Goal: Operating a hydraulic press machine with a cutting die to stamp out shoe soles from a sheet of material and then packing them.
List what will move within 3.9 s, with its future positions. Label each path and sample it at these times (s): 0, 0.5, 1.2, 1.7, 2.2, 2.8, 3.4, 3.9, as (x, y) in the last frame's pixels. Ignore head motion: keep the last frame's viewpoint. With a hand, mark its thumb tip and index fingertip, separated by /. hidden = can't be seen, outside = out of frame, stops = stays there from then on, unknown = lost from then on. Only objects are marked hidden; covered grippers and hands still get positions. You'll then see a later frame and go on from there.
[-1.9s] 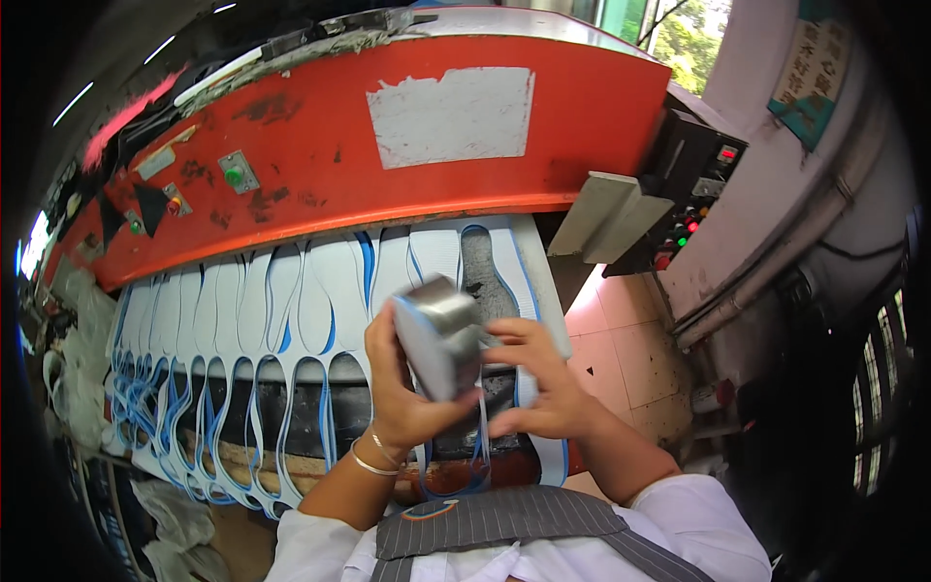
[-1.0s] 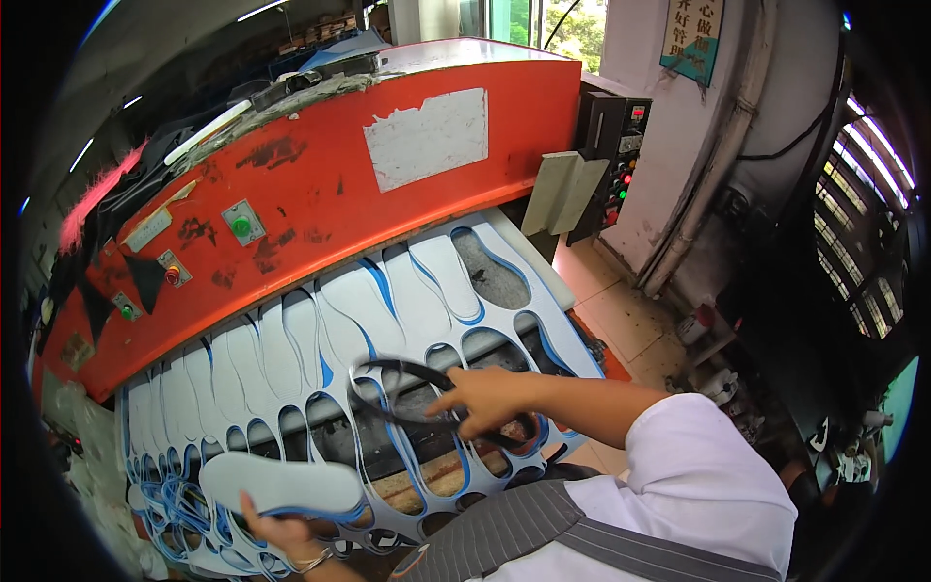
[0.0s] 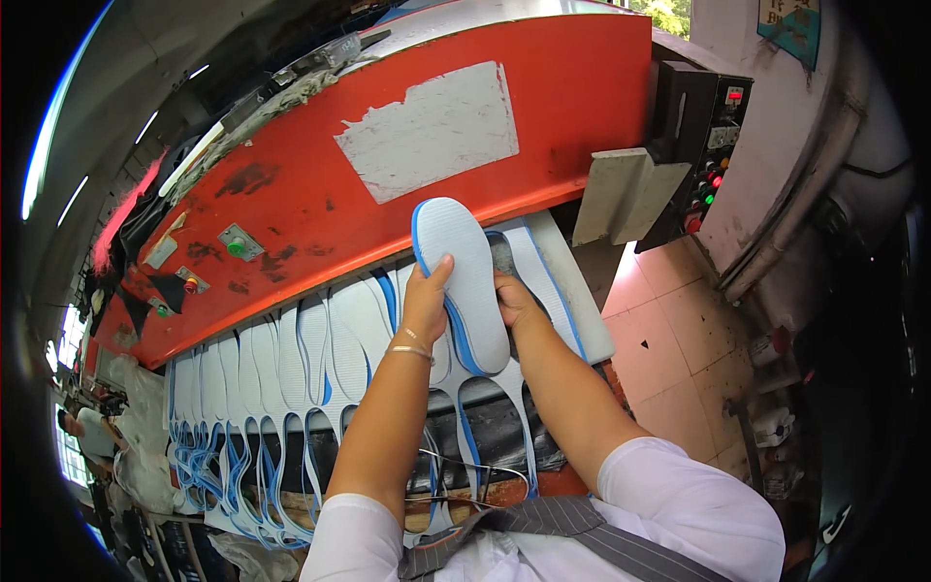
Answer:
stack of white and blue soles: (460, 287) (292, 295) (376, 325) (272, 389) (295, 359) (365, 322) (195, 380) (258, 367)
left hand: (447, 255)/(450, 245) (270, 281)/(236, 261) (385, 342)/(402, 339) (269, 393)/(259, 379) (258, 315)/(289, 306) (353, 303)/(351, 286) (166, 387)/(160, 360) (277, 388)/(286, 387)
right hand: (477, 273)/(463, 264) (472, 266)/(468, 272) (442, 298)/(433, 313) (381, 298)/(415, 275) (372, 320)/(376, 301) (383, 299)/(372, 291) (383, 293)/(390, 292) (345, 356)/(367, 328)

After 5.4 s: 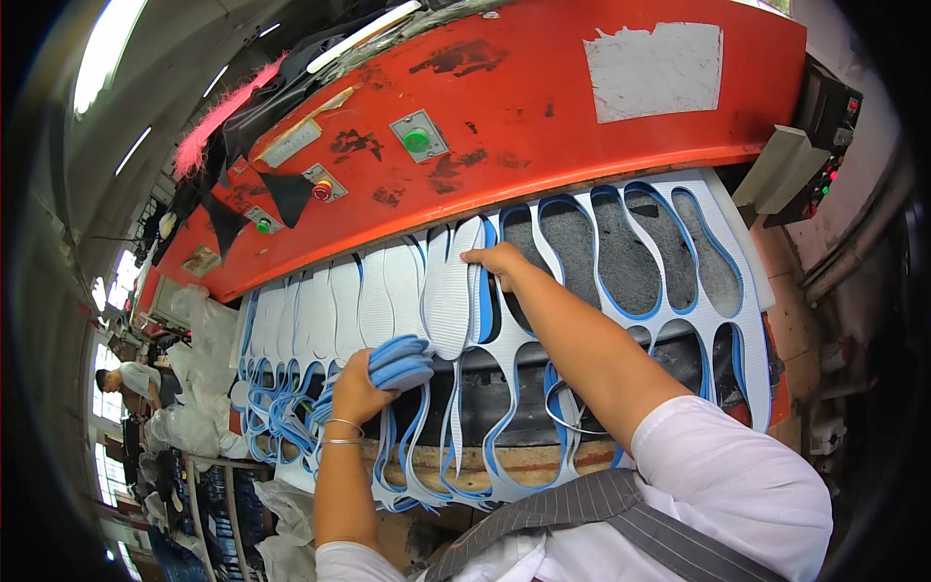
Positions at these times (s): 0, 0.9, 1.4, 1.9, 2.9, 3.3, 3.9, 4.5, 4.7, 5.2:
stack of white and blue soles: (399, 364) (376, 318) (467, 298) (246, 348) (378, 315) (339, 381) (293, 367) (373, 321) (374, 320) (396, 306)
white and blue die-cut sheet: (465, 356) (465, 356) (465, 356) (465, 356) (481, 360) (428, 372) stops
left hand: (396, 388)/(376, 352) (358, 295)/(363, 279) (475, 280)/(456, 239) (223, 374)/(221, 333) (388, 345)/(407, 336) (345, 403)/(346, 378) (297, 383)/(283, 323) (342, 302)/(360, 278) (346, 300)/(362, 274) (367, 291)/(363, 266)
right hand: (466, 255)/(488, 252) (468, 265)/(485, 224) (486, 266)/(481, 240) (489, 253)/(491, 243) (450, 287)/(448, 288) (428, 282)/(445, 261) (400, 287)/(411, 280) (421, 291)/(419, 273) (424, 282)/(418, 278) (495, 258)/(477, 253)

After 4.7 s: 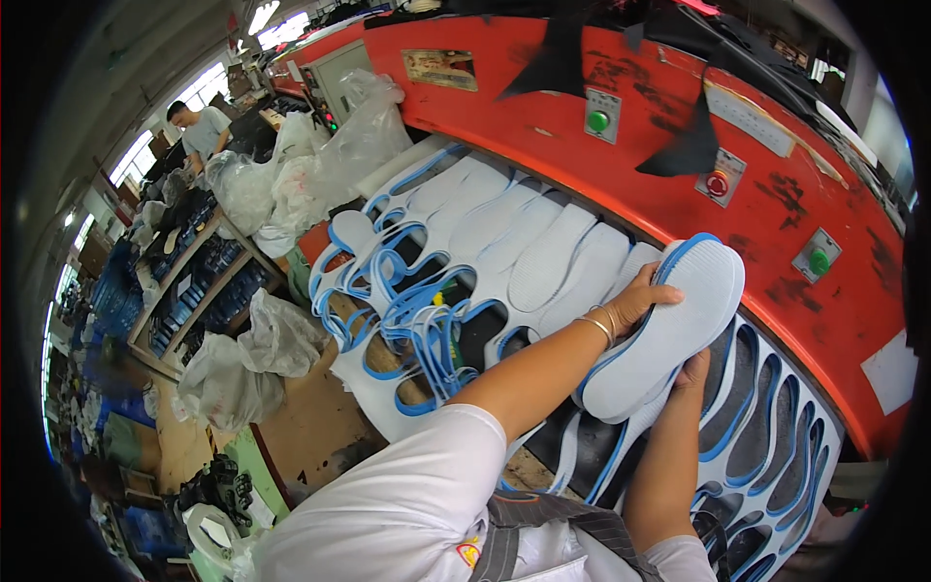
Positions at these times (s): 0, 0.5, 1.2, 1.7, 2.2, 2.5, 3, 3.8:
stack of white and blue soles: (663, 329) (690, 337) (709, 364) (708, 357) (677, 321) (665, 333) (680, 365) (403, 401)
left hand: (684, 297)/(672, 267) (692, 303)/(678, 262) (725, 362)/(712, 289) (713, 350)/(701, 288) (691, 302)/(657, 249) (669, 298)/(632, 259) (685, 356)/(697, 309) (394, 468)/(422, 432)
right hand: (694, 324)/(683, 309) (747, 361)/(732, 338) (744, 352)/(726, 325) (776, 348)/(756, 314) (770, 322)/(744, 285) (770, 330)/(733, 278) (739, 313)/(747, 270) (669, 335)/(674, 309)

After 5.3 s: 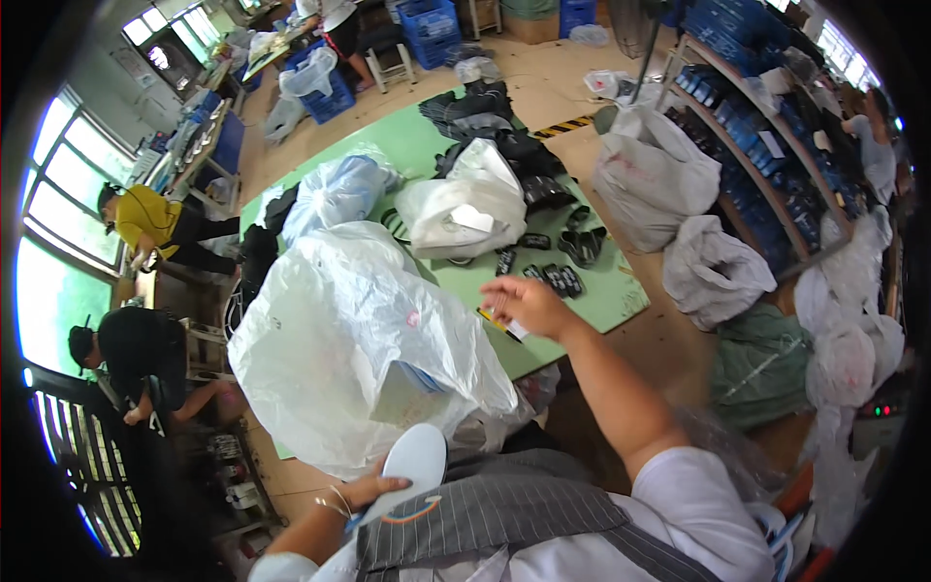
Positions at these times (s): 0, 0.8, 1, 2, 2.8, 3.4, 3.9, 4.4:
stack of white and blue soles: (403, 477) (455, 524) (460, 526) (431, 510) (353, 459) (365, 479) (396, 464) (364, 399)
large translucent plastic bag: (364, 349) (364, 349) (364, 349) (364, 349) (364, 349) (364, 349) (364, 349) (329, 352)
left hand: (410, 485)/(400, 460) (441, 536)/(435, 529) (457, 544)/(454, 535) (431, 538)/(434, 520) (320, 499)/(351, 453) (345, 492)/(363, 449) (392, 447)/(403, 442) (347, 368)/(371, 370)
right hand: (483, 307)/(475, 302) (425, 243)/(422, 236) (433, 242)/(430, 234) (493, 226)/(502, 225) (391, 415)/(388, 403) (409, 409)/(399, 426) (421, 478)/(418, 463) (441, 369)/(462, 346)

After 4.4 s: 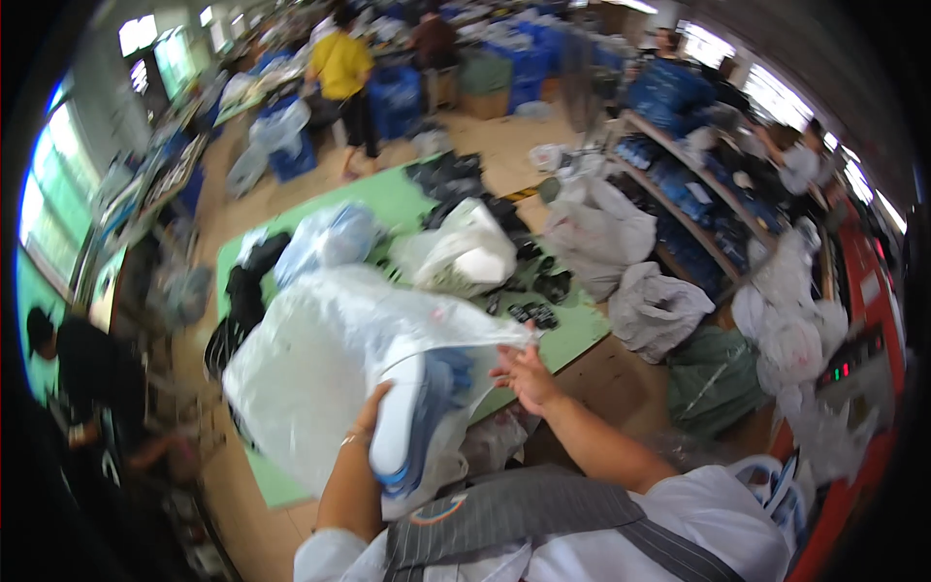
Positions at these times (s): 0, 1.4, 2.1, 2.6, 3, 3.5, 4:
white and blue die-cut sheet: (771, 495) outside (721, 575) stops
large translucent plastic bag: (364, 371) hidden hidden hidden hidden (601, 404) hidden
left hand: (390, 381)/(409, 387) (667, 398)/(663, 381) (800, 474)/(793, 475) outside outside outside outside
right hand: (505, 355)/(511, 341) outside unknown

